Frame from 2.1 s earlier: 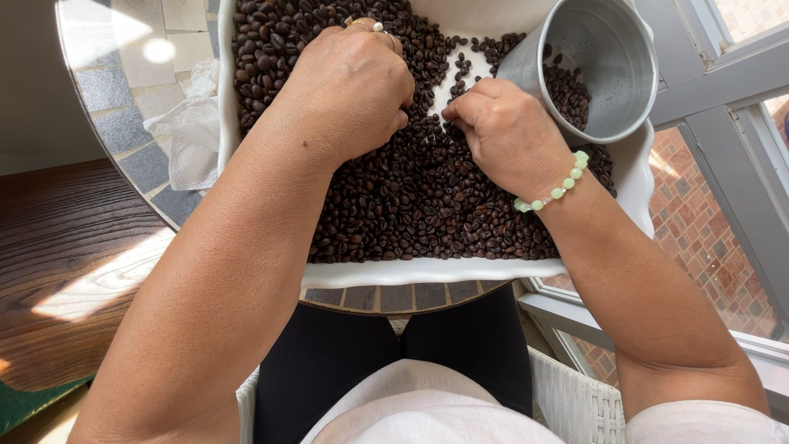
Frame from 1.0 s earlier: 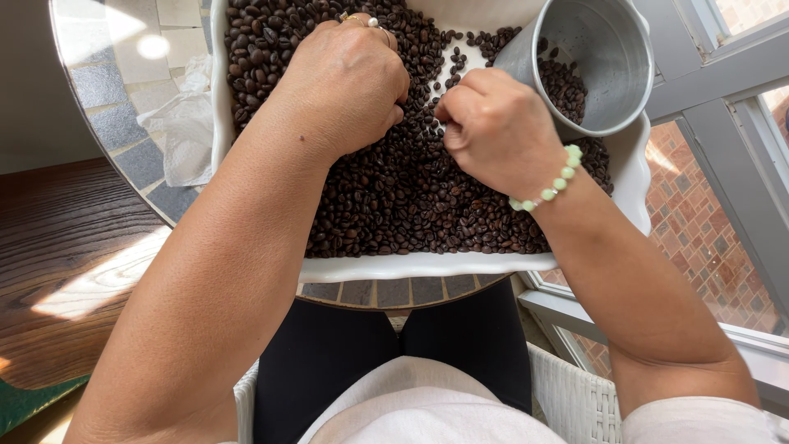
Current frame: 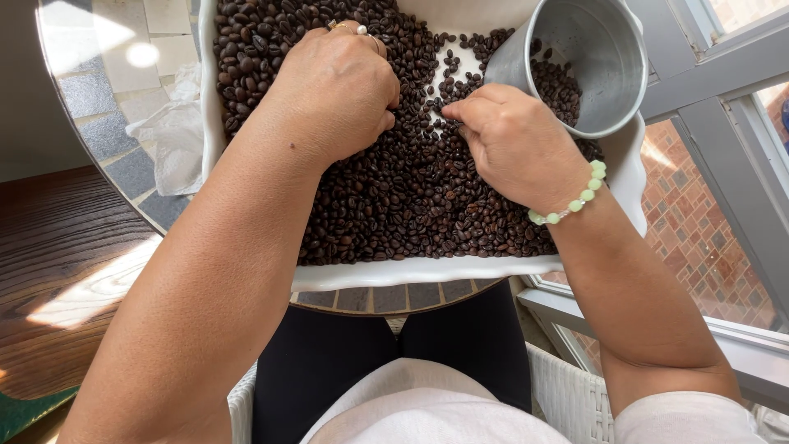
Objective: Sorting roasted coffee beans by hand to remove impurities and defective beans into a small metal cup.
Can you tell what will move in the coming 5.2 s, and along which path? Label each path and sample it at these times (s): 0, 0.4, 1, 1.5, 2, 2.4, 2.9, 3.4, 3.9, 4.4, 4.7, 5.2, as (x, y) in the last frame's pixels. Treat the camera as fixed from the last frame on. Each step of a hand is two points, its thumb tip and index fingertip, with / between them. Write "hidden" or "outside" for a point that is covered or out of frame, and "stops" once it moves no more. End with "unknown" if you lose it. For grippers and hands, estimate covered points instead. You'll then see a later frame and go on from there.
left hand: (389, 120)/(388, 104) (389, 123)/(387, 104) (389, 122)/(389, 105) (384, 122)/(382, 107) (378, 107)/(378, 104) (381, 110)/(379, 101) (385, 114)/(382, 105) (425, 161)/(418, 151) (381, 131)/(376, 132) (378, 133)/(382, 135) (379, 133)/(386, 135) (381, 137)/(392, 138)
right hand: (467, 118)/(446, 110) (469, 119)/(443, 98) (450, 120)/(433, 100) (447, 160)/(432, 154) (449, 122)/(434, 123) (418, 191)/(413, 180) (441, 143)/(433, 144) (452, 141)/(444, 140) (416, 216)/(414, 200) (460, 164)/(442, 168) (456, 140)/(437, 144) (450, 150)/(436, 151)

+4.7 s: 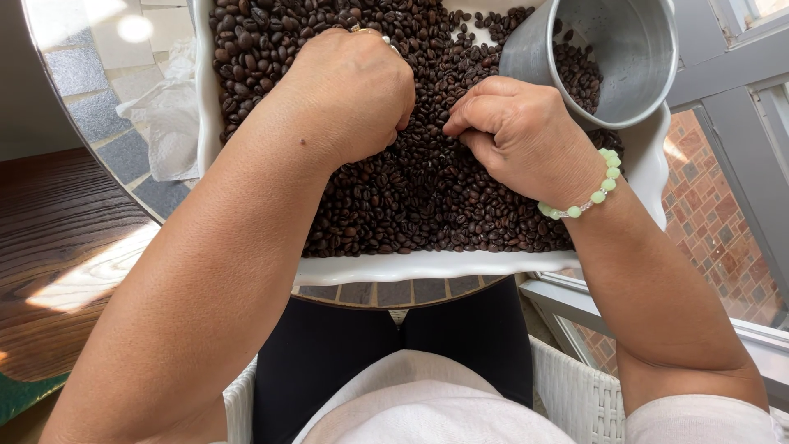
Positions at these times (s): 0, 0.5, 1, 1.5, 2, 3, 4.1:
small metal cup: (590, 55) (590, 55) (590, 55) (590, 55) (590, 55) (590, 55) (626, 45)
left hand: (387, 117)/(395, 120) (389, 122)/(401, 123) (390, 121)/(399, 122) (389, 123)/(401, 125) (413, 144)/(431, 161) (465, 108)/(457, 114) (472, 21)/(511, 2)
right hand: (469, 127)/(449, 131) (462, 137)/(447, 138) (448, 161)/(439, 153) (492, 105)/(494, 116) (555, 66)/(547, 75) (610, 49)/(603, 48) (559, 91)/(562, 93)

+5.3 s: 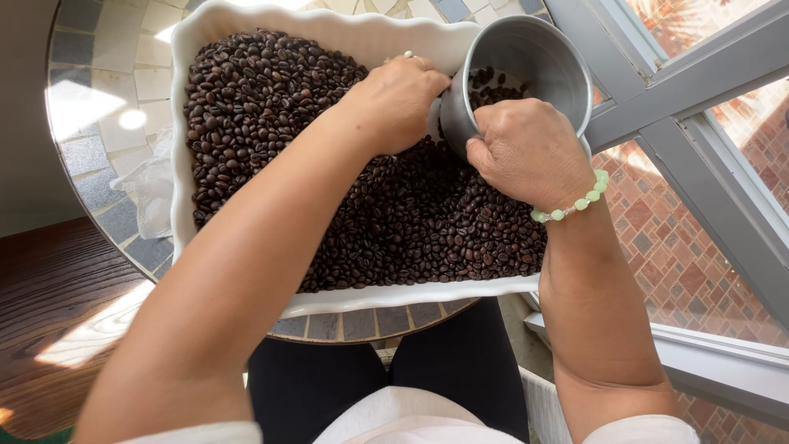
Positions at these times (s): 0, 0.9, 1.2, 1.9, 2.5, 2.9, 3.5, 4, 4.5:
small metal cup: (518, 86) (547, 64) (561, 57) (530, 81) (510, 100) (484, 92) (475, 102) (446, 101) (443, 100)
left hand: (416, 107)/(435, 107) (505, 171)/(477, 180) (482, 104)/(488, 116) (534, 200)/(541, 174) (549, 248)/(535, 213) (533, 262)/(537, 213) (528, 252)/(529, 196) (526, 240)/(513, 192) (431, 171)/(428, 140)
right hand: (487, 140)/(508, 148) (525, 115)/(563, 132) (543, 102)/(582, 123) (521, 119)/(560, 130) (459, 140)/(486, 146) (428, 151)/(444, 145) (537, 133)/(540, 93) (507, 165)/(498, 157) (491, 125)/(481, 117)

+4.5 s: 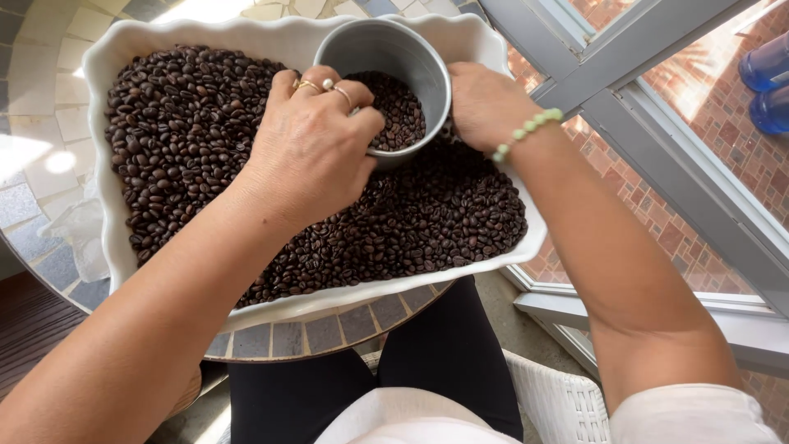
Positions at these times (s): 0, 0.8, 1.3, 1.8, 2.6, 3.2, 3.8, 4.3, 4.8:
small metal cup: (381, 91) (456, 86) (448, 86) stops
left hand: (374, 163)/(365, 133) (421, 142)/(427, 136) (383, 93)/(397, 89) (270, 119)/(286, 107) (313, 123)/(321, 157) (285, 87)/(283, 135) (278, 87)/(303, 112) (336, 276)/(342, 244) (344, 279)/(331, 250)
right hand: (434, 110)/(424, 104) (422, 209)/(417, 184) (405, 198)/(394, 171) (357, 184)/(341, 171) (377, 186)/(354, 188) (347, 145)/(310, 115) (320, 213)/(301, 190) (384, 208)/(359, 196) (354, 249)/(340, 235)

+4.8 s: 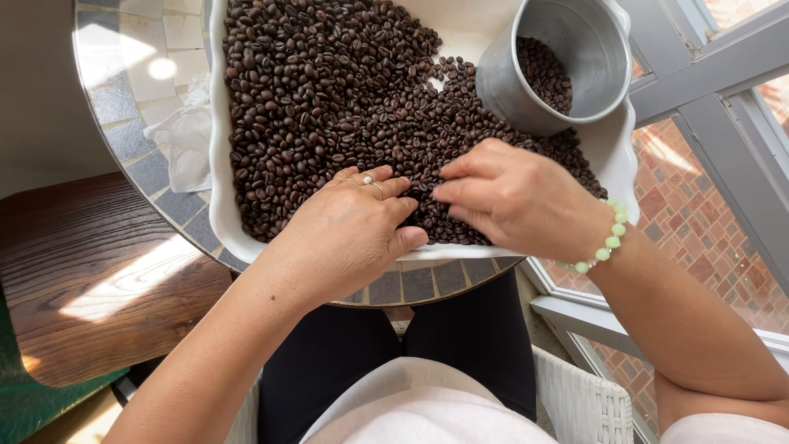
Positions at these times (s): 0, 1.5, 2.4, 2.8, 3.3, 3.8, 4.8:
left hand: (425, 238)/(411, 208) (419, 230)/(408, 192) (413, 220)/(398, 208) (384, 201)/(377, 208) (376, 207)/(369, 198) (366, 200)/(356, 213) (357, 202)/(350, 209)
right hand: (446, 208)/(434, 191) (456, 223)/(440, 205) (438, 163)/(432, 164) (388, 218)/(395, 199) (439, 176)/(445, 168) (401, 118)/(388, 116) (399, 144)/(394, 137)

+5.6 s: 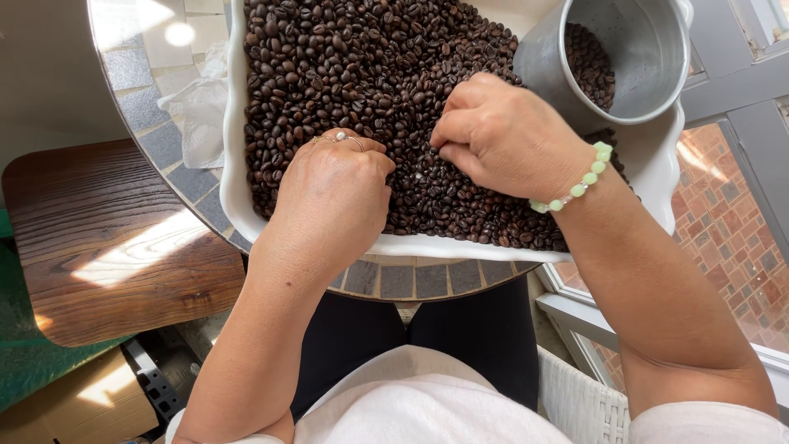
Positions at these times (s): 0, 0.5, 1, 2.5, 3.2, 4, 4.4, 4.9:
left hand: (377, 185)/(378, 194) (363, 181)/(371, 190) (365, 185)/(370, 190) (361, 188)/(372, 195) (371, 189)/(367, 195) (379, 190)/(370, 191) (369, 187)/(361, 188) (396, 97)/(403, 116)
right hand: (443, 144)/(437, 144) (426, 157)/(429, 166) (401, 223)/(389, 211) (422, 181)/(426, 174) (449, 126)/(441, 128) (414, 173)/(431, 170) (521, 67)/(512, 77) (577, 26)/(568, 28)

